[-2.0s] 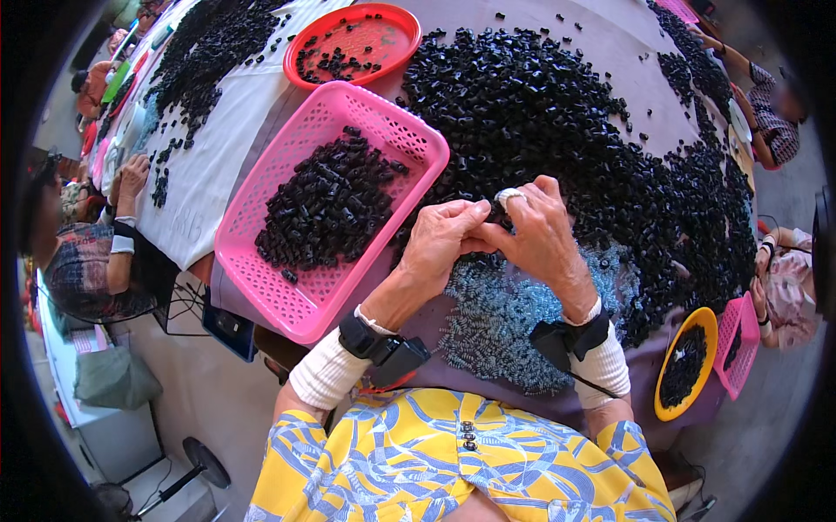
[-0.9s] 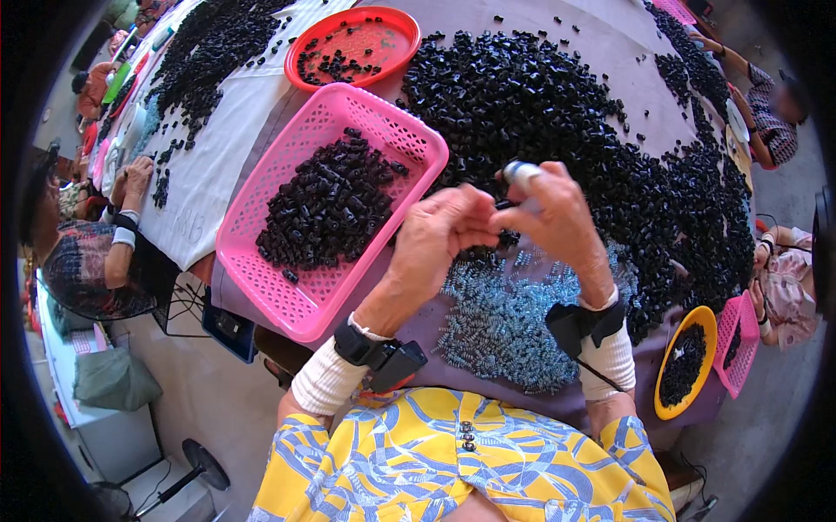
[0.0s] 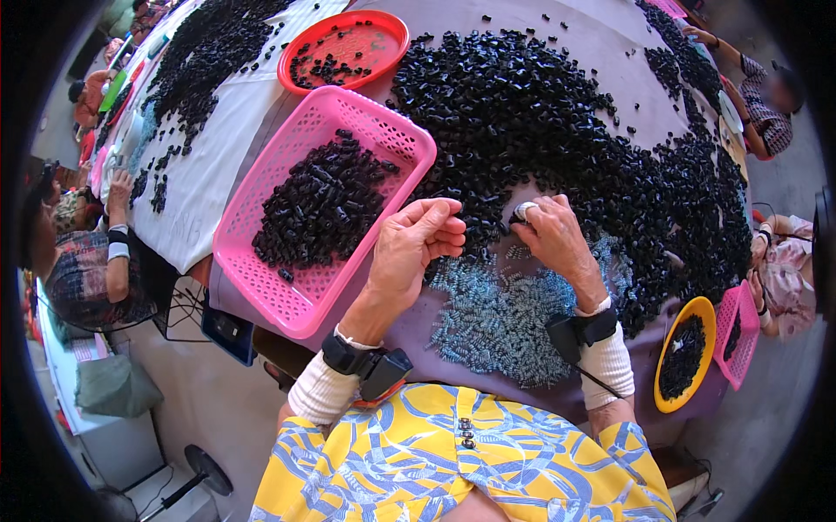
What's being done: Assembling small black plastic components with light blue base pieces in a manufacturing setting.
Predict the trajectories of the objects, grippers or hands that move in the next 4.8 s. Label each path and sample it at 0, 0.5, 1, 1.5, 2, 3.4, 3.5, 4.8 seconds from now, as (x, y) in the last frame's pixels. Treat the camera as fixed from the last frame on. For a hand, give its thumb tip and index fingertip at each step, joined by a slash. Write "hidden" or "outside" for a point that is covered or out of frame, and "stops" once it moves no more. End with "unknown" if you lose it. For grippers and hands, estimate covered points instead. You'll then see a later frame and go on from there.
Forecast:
small black plastic piece: hidden hidden hidden hidden (496, 199) (482, 212) stops
left hand: (437, 204)/(455, 206) (441, 209)/(455, 210) (458, 216)/(469, 219) (467, 218)/(475, 216) (487, 203)/(492, 198) (469, 206)/(474, 198) (469, 206)/(474, 199) (481, 213)/(482, 202)
right hand: (518, 225)/(528, 223) (509, 234)/(516, 228) (501, 236)/(510, 226) (510, 227)/(519, 221) (532, 200)/(539, 195) (530, 214)/(527, 194) (530, 213)/(527, 194) (497, 207)/(491, 183)

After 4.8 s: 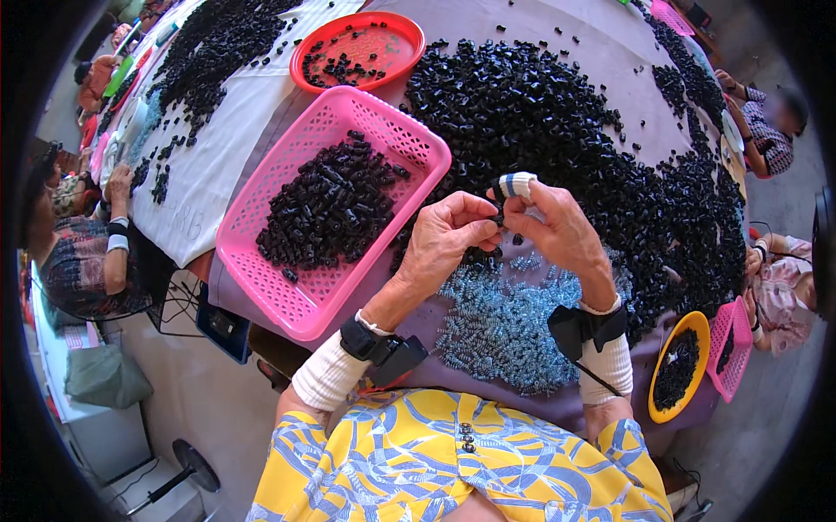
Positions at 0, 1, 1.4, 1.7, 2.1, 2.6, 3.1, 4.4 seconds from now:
right hand: (508, 218)/(504, 194) (508, 207)/(506, 193) (527, 231)/(529, 222) (531, 228)/(534, 222) (537, 234)/(538, 227) (525, 239)/(535, 229) (506, 233)/(517, 218) (510, 210)/(517, 198)

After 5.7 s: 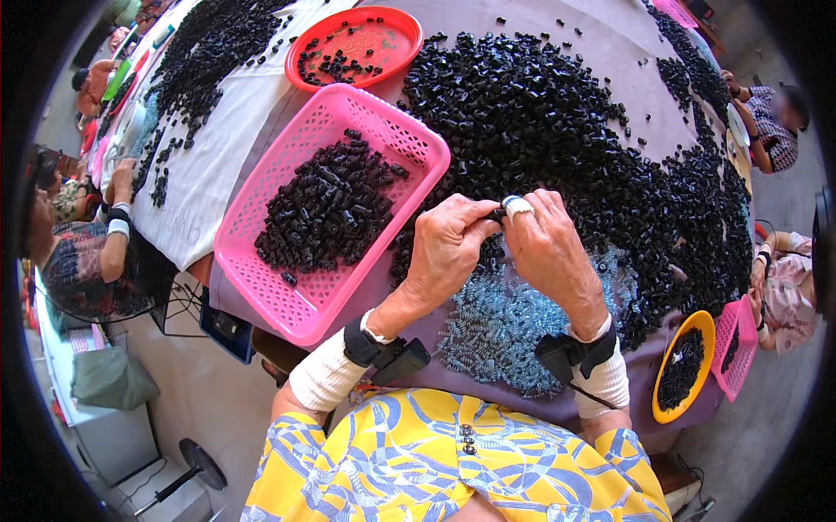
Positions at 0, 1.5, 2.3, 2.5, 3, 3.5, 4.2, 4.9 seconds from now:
small black plastic piece: (495, 214) (501, 226) (505, 231) hidden hidden hidden hidden hidden
small black plastic piece: hidden hidden hidden hidden hidden hidden (516, 221) (489, 205)
left hand: (486, 225)/(493, 205) (488, 216)/(499, 229) (485, 216)/(499, 237) (437, 193)/(463, 203) (411, 191)/(438, 199) (463, 209)/(476, 214) (514, 231)/(513, 211) (485, 206)/(490, 203)
right hand: (513, 225)/(514, 215) (493, 231)/(511, 220) (492, 236)/(513, 231) (520, 214)/(536, 199) (523, 222)/(526, 215) (514, 217)/(519, 211) (520, 233)/(523, 219) (546, 216)/(553, 213)

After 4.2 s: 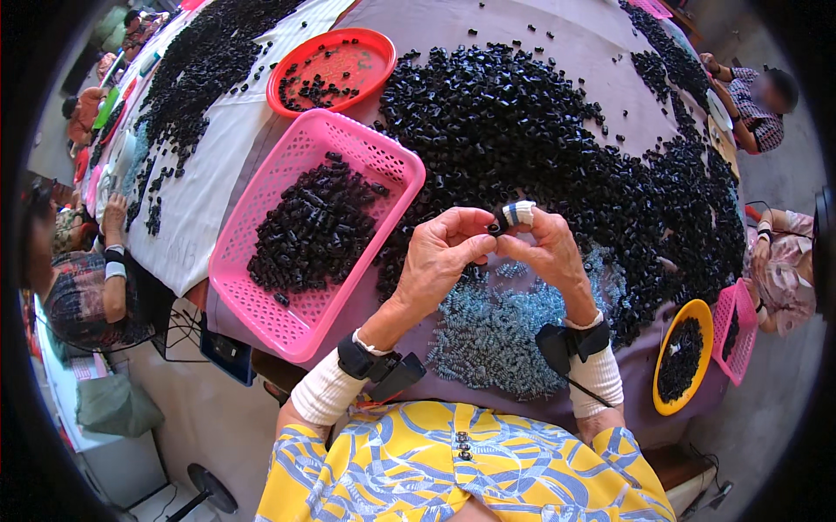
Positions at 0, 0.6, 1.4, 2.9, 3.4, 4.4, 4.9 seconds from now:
small black plastic piece: (494, 228) (466, 216) (472, 229) (467, 227) (483, 223) (485, 226) (488, 229)
left hand: (491, 239)/(490, 219) (461, 217)/(468, 214) (470, 235)/(473, 223) (470, 237)/(472, 225) (484, 231)/(491, 219) (488, 235)/(489, 220) (486, 238)/(489, 223)
right hand: (499, 240)/(501, 227) (527, 221)/(534, 218) (517, 226)/(520, 218) (500, 249)/(503, 242) (499, 236)/(500, 220) (510, 236)/(518, 226) (500, 233)/(506, 224)

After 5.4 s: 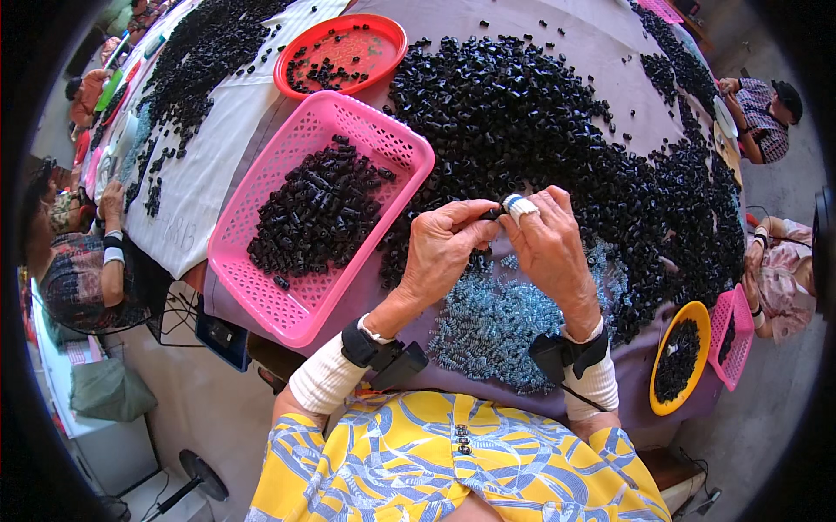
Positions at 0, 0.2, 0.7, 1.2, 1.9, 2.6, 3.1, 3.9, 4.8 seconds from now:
left hand: (489, 225)/(494, 207) (486, 225)/(493, 207) (483, 225)/(492, 207) (481, 231)/(488, 212) (480, 210)/(493, 217) (465, 200)/(485, 220) (481, 203)/(499, 221) (415, 187)/(436, 196) (491, 211)/(494, 216)
right hand: (506, 219)/(515, 216) (505, 220)/(515, 218) (511, 225)/(512, 220) (510, 232)/(509, 227) (487, 222)/(507, 209) (485, 226)/(505, 221) (483, 223)/(505, 217) (498, 208)/(496, 208) (501, 225)/(510, 211)

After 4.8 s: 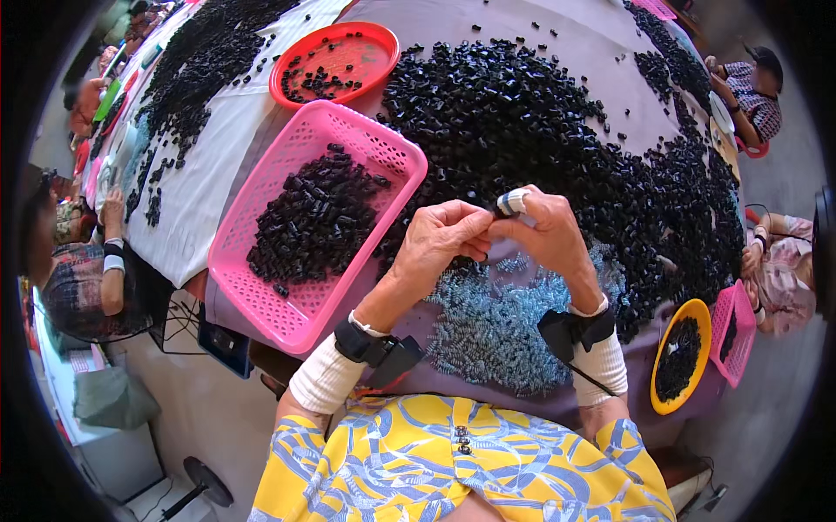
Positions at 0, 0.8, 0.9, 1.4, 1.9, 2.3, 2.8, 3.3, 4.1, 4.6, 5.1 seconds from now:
small black plastic piece: (495, 215) (478, 219) (475, 219) (479, 222) (494, 229) (489, 229) (478, 218) (480, 214) (470, 206) (483, 214) (483, 214)
left hand: (484, 215)/(487, 220) (463, 211)/(477, 212) (461, 209)/(475, 212) (465, 213)/(479, 213) (480, 224)/(488, 222) (483, 229)/(489, 221) (479, 224)/(484, 211) (482, 222)/(486, 209) (470, 213)/(472, 200) (479, 221)/(482, 211) (484, 223)/(484, 207)
right hand: (494, 228)/(504, 215) (529, 232)/(530, 228) (535, 229)/(535, 223) (525, 235)/(531, 229) (505, 231)/(513, 220) (496, 230)/(504, 217) (484, 217)/(491, 211) (486, 206)/(490, 203) (505, 228)/(506, 218) (497, 230)/(505, 214) (497, 219)/(507, 218)

